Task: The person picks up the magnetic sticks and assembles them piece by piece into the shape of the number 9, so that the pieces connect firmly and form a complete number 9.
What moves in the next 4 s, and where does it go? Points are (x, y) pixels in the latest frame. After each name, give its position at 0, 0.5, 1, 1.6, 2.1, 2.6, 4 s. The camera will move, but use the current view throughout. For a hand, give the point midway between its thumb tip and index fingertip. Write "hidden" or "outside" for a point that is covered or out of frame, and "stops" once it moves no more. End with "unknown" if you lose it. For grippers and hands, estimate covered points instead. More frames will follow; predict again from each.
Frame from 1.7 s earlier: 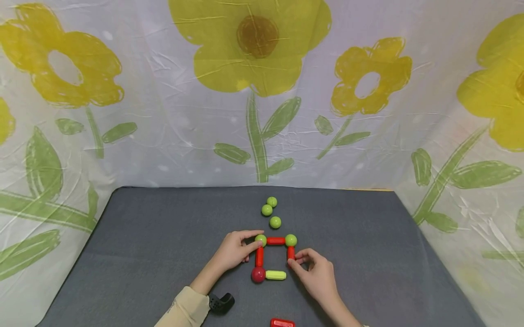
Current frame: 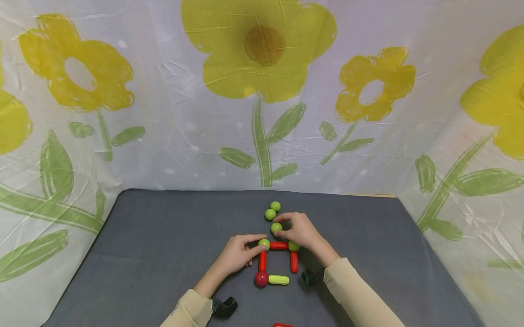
green magnetic ball: (277, 228) (281, 226) (301, 254) (299, 281) stops
left hand: (262, 240) (262, 240) (262, 241) (262, 241) (262, 241) (275, 252) (277, 274)
right hand: (268, 227) (273, 225) (291, 253) (291, 280) stops

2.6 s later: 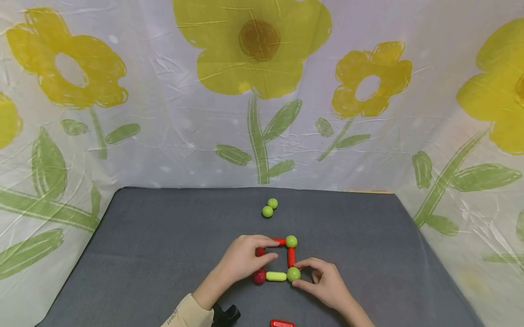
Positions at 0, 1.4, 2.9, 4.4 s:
left hand: (272, 249) (274, 271) (261, 266) (260, 265)
right hand: (286, 273) (286, 272) (289, 245) (285, 266)

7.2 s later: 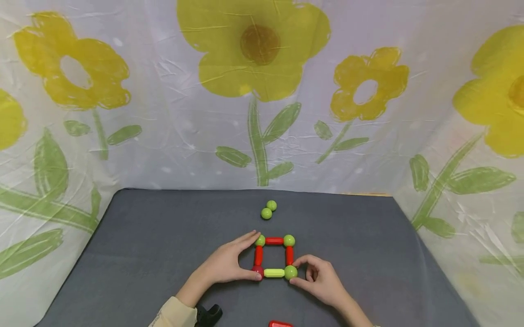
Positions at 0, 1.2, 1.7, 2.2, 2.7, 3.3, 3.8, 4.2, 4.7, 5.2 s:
red magnetic stick: (280, 324) (280, 324) (280, 324) (278, 321) (287, 304) (301, 282) (298, 284) (294, 286) stops
right hand: (285, 271) (289, 298) (281, 315) (279, 318) (284, 301) (301, 284) (293, 287) (286, 289) (295, 277) (289, 234)

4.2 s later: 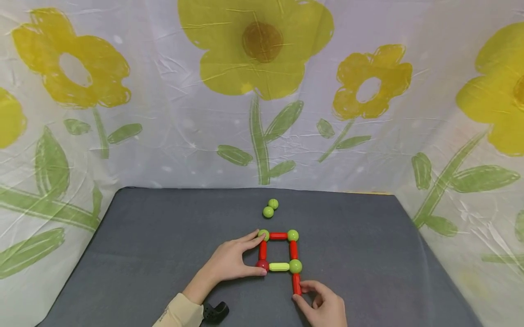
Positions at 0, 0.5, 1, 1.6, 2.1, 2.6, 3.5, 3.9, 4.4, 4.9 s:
green magnetic ball: (273, 204) (273, 204) (273, 204) (273, 204) (273, 204) (272, 206) (297, 252) (305, 303) (301, 306) (301, 306)
right hand: (288, 288) (297, 276) (291, 232) (275, 204) (268, 203) (265, 205) (288, 252) (297, 300) (293, 303) (293, 303)

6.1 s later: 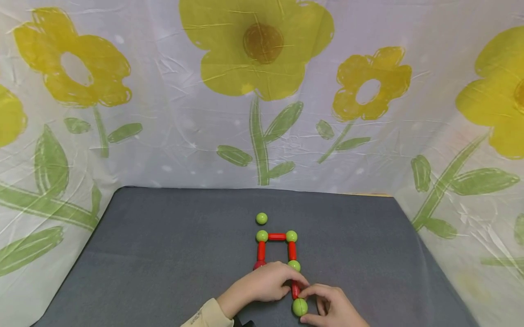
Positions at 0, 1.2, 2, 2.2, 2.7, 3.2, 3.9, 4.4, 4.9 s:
blue magnetic stick: hidden hidden hidden hidden hidden hidden (277, 323) (277, 311) (279, 312)
left hand: (292, 285) (291, 284) (261, 257) stops
right hand: (293, 304) (295, 306) (293, 303) (292, 304) (295, 300) (280, 326) (272, 324) (270, 309) (274, 309)

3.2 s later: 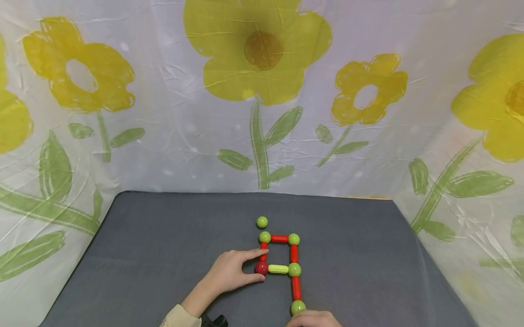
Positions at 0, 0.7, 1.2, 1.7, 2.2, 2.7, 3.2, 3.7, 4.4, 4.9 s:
blue magnetic stick: hidden (279, 326) (278, 314) (281, 316) (280, 316) (280, 315) (274, 311) (274, 312) (281, 311) (282, 309)
left hand: (262, 262) (262, 262) (261, 262) (262, 261) (262, 261) (262, 262) (261, 262) (261, 263) (262, 246) (256, 218)
right hand: outside outside (272, 312) (275, 313) (283, 305) (289, 308) (285, 306) (288, 276) (288, 270) (288, 269)

